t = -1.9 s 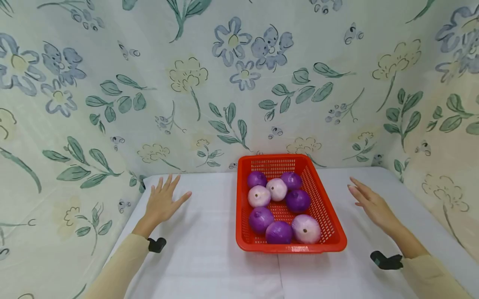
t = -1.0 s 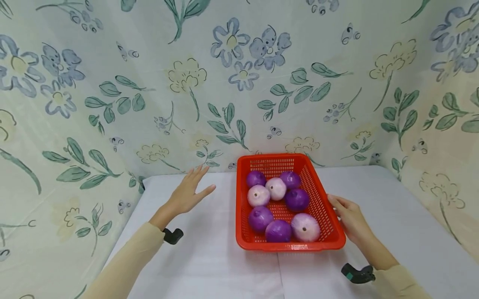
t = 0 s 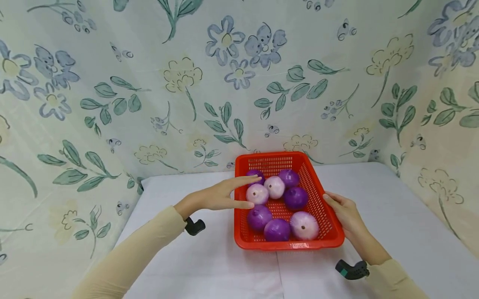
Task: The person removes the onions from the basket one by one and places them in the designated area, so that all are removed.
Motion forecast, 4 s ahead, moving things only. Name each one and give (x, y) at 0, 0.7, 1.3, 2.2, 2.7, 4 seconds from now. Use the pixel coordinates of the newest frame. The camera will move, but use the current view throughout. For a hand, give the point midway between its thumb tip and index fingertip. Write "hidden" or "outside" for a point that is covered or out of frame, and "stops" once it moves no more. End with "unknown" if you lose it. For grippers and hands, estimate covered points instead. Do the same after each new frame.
dark purple onion: (277, 231) (277, 231) (277, 231) (278, 231) (280, 228) (272, 178)
left hand: (261, 192) (285, 209) (288, 221) (286, 235) (289, 231) (275, 175)

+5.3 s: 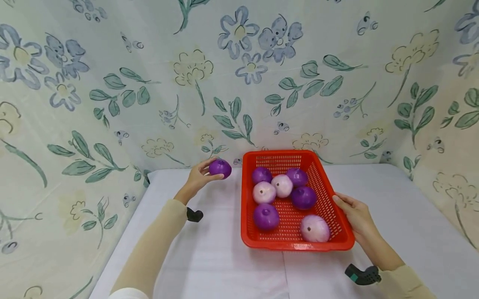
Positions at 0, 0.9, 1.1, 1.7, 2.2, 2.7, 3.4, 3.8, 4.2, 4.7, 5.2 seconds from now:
dark purple onion: (220, 169) (211, 178) (208, 180) stops
left hand: (222, 167) (213, 176) (211, 178) (208, 177) (211, 167) (239, 162) (290, 170) (308, 186) (324, 206) (326, 218) (324, 225)

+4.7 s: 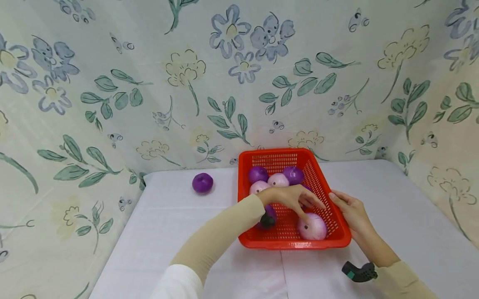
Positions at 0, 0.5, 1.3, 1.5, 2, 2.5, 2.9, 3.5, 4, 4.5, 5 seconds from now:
pale pink onion: (312, 227) (312, 227) (313, 227) (313, 224) (312, 210) (291, 184) (264, 165) (234, 161) (217, 165) (195, 167) (184, 174)
left hand: (322, 215) (320, 223) (322, 228) (323, 223) (319, 207) (297, 181) (268, 161) (236, 157) (219, 161) (195, 163) (184, 169)

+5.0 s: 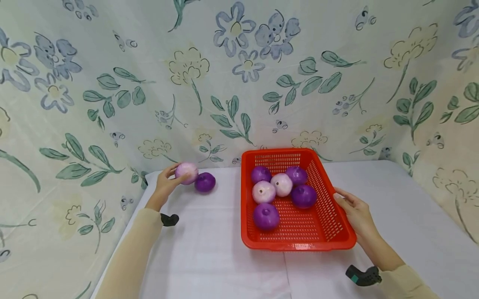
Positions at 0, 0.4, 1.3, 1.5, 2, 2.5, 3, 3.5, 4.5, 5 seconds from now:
pale pink onion: (186, 174) (183, 179) stops
left hand: (187, 169) (183, 175) (182, 179) (181, 179) (180, 178) (190, 167) (226, 164) (253, 169) (280, 201) (281, 211)

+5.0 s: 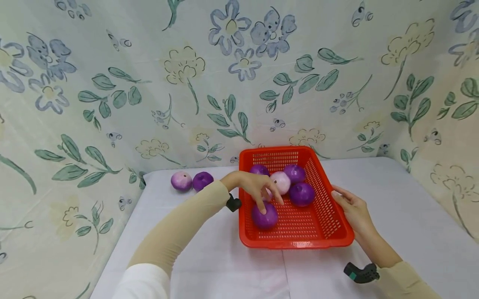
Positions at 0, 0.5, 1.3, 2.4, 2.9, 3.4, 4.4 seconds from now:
bright purple onion: (264, 215) (264, 215) (265, 218) (277, 206) (276, 192) (254, 176) (215, 184)
left hand: (278, 209) (278, 211) (276, 220) (289, 204) (286, 187) (262, 171) (220, 177)

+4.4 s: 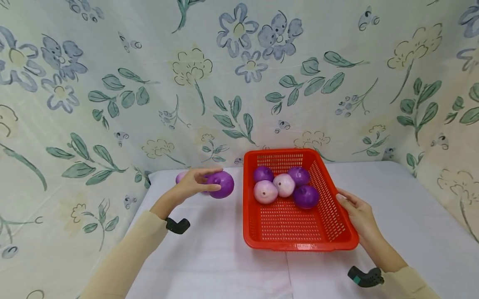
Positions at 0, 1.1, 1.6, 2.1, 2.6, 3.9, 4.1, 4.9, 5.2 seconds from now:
bright purple onion: (220, 184) (217, 201) (219, 204) stops
left hand: (225, 178) (221, 195) (225, 198) (225, 200) (224, 198) (248, 163) (260, 160) (306, 170) (313, 176)

